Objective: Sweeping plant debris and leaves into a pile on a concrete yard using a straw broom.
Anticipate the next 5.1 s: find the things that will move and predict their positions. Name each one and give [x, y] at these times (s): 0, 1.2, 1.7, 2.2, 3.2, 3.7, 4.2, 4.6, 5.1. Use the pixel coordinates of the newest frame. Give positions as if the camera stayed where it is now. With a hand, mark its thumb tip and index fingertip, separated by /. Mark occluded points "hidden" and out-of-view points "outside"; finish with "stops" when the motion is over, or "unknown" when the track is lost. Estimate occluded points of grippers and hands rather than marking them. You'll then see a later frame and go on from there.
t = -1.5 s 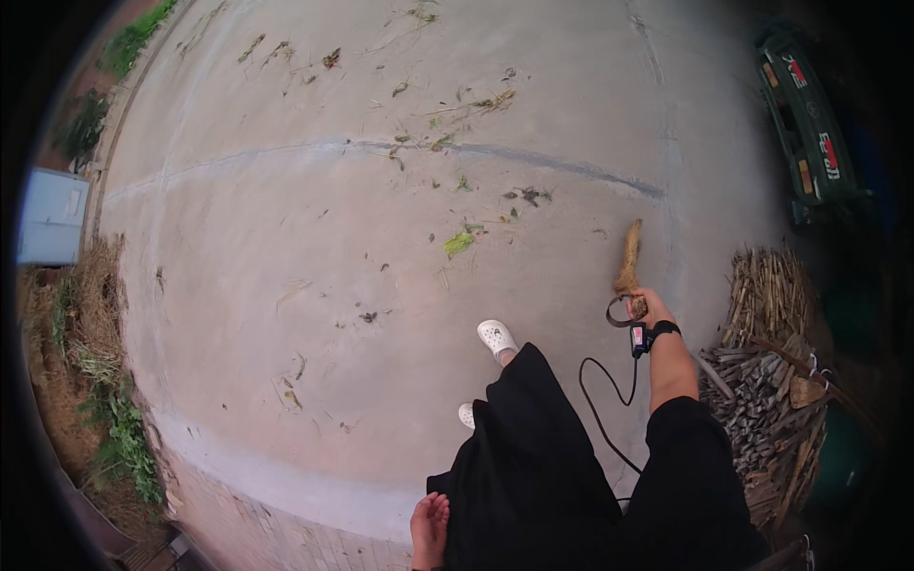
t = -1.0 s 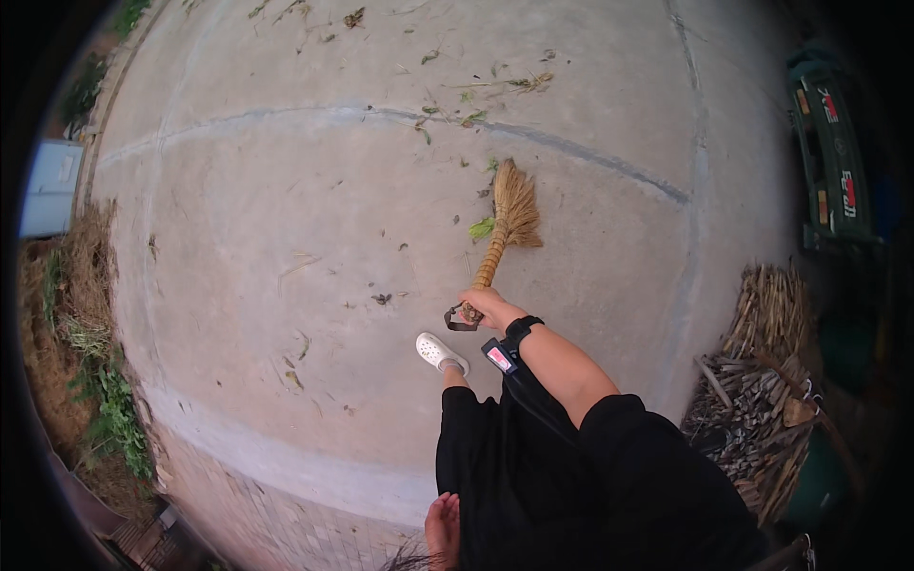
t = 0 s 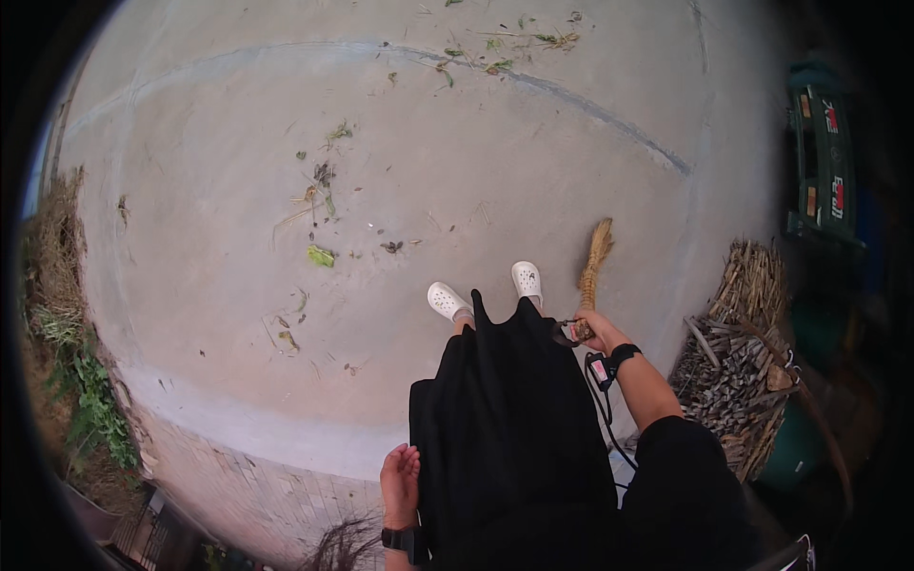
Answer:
straw broom: [593, 271] [593, 131] [399, 66] [632, 40] [336, 24] [606, 119] [401, 91] [501, 62] [554, 76]
left hand: [394, 451]/[403, 444] [445, 342]/[455, 336] [427, 275]/[440, 273] [380, 209]/[396, 212] [381, 210]/[395, 214] [355, 231]/[370, 232] [375, 253]/[389, 257] [355, 227]/[371, 229] [341, 224]/[357, 226]
right hand: [571, 314]/[572, 316] [555, 171]/[556, 176] [495, 115]/[492, 125] [644, 97]/[645, 100] [426, 63]/[428, 71] [635, 189]/[633, 194] [428, 164]/[429, 171] [566, 157]/[565, 158] [545, 113]/[546, 118]

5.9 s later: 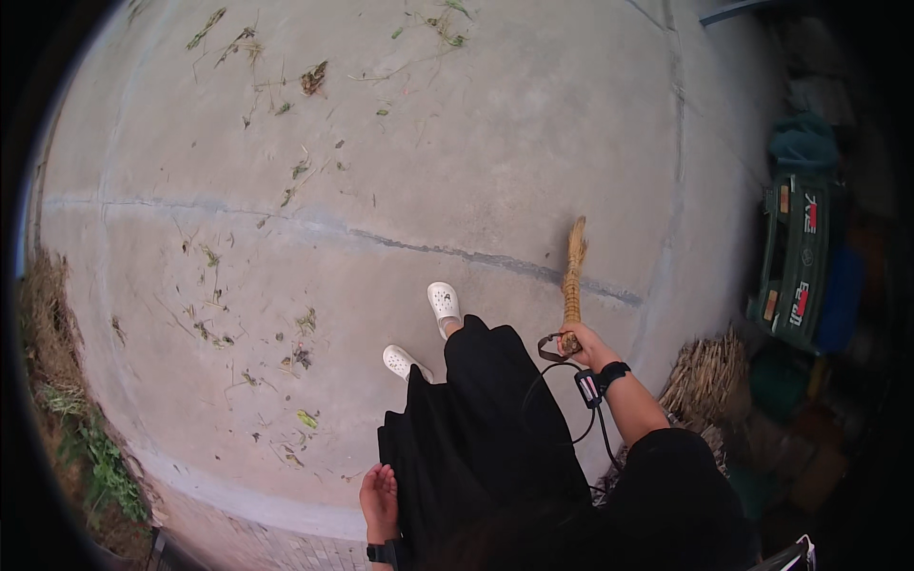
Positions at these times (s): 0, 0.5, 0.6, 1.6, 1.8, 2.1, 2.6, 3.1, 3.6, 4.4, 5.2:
straw broom: [573, 280] [411, 216] [388, 200] [593, 157] [521, 112] [342, 100] [466, 13] [377, 24] outside outside outside
left hand: [365, 470]/[373, 463] [366, 431]/[376, 426] [359, 410]/[370, 404] [424, 275]/[433, 277] [419, 283]/[429, 279] [380, 291]/[392, 285] [317, 220]/[332, 217] [332, 190]/[346, 188] [343, 91]/[357, 94] [277, 33]/[289, 38] outside
right hand: [556, 332]/[557, 333] [449, 290]/[447, 292] [470, 261]/[462, 264] [572, 184]/[572, 188] [495, 156]/[496, 162] [396, 139]/[400, 143] [512, 69]/[517, 72] [382, 56]/[387, 61] outside outside outside

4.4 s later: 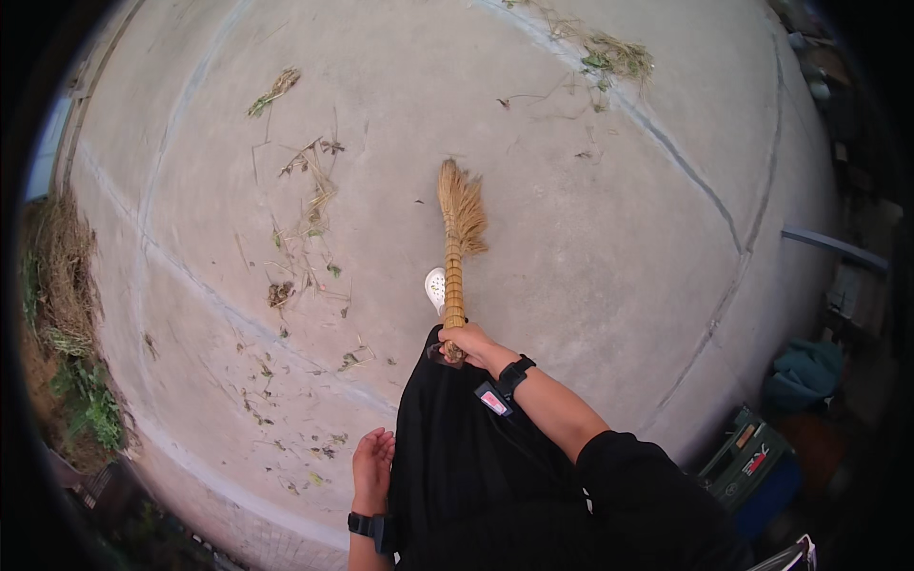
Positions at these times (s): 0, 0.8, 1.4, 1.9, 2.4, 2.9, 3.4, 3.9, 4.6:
straw broom: [454, 253] [633, 221] [522, 115] [567, 73] [713, 144] [610, 44] [593, 16] [707, 54] outside
left hand: [368, 435]/[377, 429] [372, 367]/[383, 364] [465, 301]/[474, 301] [470, 178]/[478, 185] [533, 123]/[536, 135] [597, 130]/[596, 140] [598, 111]/[598, 122] [590, 136]/[590, 149] [602, 121]/[603, 130]
right hand: [455, 328]/[458, 329] [634, 296]/[635, 296] [512, 179]/[512, 186] [659, 166]/[655, 165] [705, 170]/[703, 174] [607, 77]/[606, 86] [674, 85]/[665, 88] [705, 72]/[706, 77] [617, 42]/[612, 47]

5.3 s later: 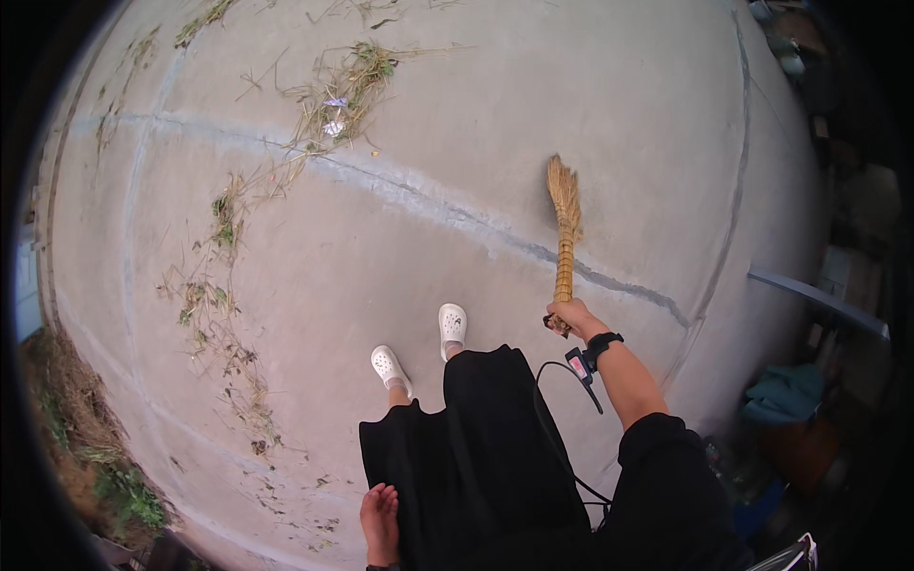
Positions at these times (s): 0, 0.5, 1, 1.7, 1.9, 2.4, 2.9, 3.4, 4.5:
straw broom: [566, 237] [352, 348] [509, 367] [301, 326] [430, 248] [436, 129] [184, 136] [276, 52] [233, 39]
right hand: [548, 306]/[552, 309] [438, 401]/[438, 400] [505, 421]/[508, 420] [387, 411]/[390, 404] [466, 344]/[470, 339] [422, 162]/[425, 165] [210, 154]/[215, 160] [371, 69]/[387, 71] [293, 48]/[297, 54]

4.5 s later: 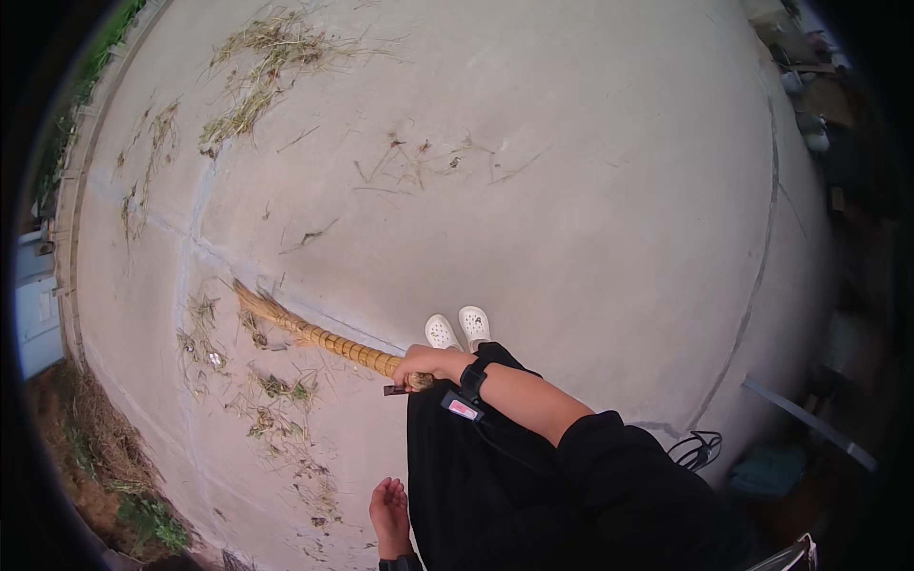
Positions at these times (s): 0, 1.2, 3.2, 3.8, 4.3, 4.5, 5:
straw broom: [317, 337] [505, 183] [438, 88] [326, 94] [396, 10] [323, 58] [241, 89]
left hand: [379, 485]/[389, 477] [449, 372]/[458, 369] [456, 234]/[466, 231] [394, 288]/[404, 280] [346, 208]/[360, 205] [323, 161]/[338, 160] [272, 140]/[289, 138]
right hand: [398, 379]/[403, 382] [484, 265]/[490, 270] [445, 150]/[452, 152] [411, 94]/[414, 97] [412, 28]/[417, 30] [340, 81]/[346, 83] [323, 34]/[334, 38]

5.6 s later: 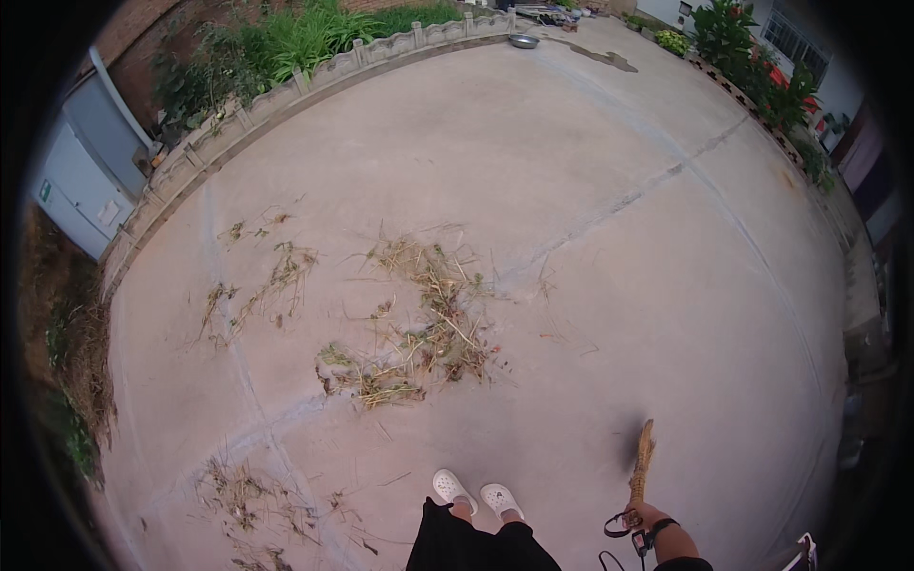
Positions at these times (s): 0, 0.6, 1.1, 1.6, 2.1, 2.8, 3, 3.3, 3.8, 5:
straw broom: [641, 468] [423, 378] [315, 396] [557, 367] [529, 301] [373, 290] [485, 251] [613, 231] [469, 244] [515, 219]
left hand: outside outside outside [355, 547]/[366, 546] [388, 509]/[399, 509] [357, 423]/[369, 426] [357, 399]/[369, 403] [390, 382]/[402, 384] [426, 356]/[434, 360] [437, 320]/[446, 326]
right hand: [623, 511]/[625, 513] [405, 434]/[411, 434] [378, 452]/[382, 451] [579, 444]/[582, 444] [503, 338]/[508, 340] [450, 335]/[460, 339] [547, 309]/[553, 309] [609, 270]/[613, 275] [486, 294]/[489, 300] [523, 259]/[527, 264]

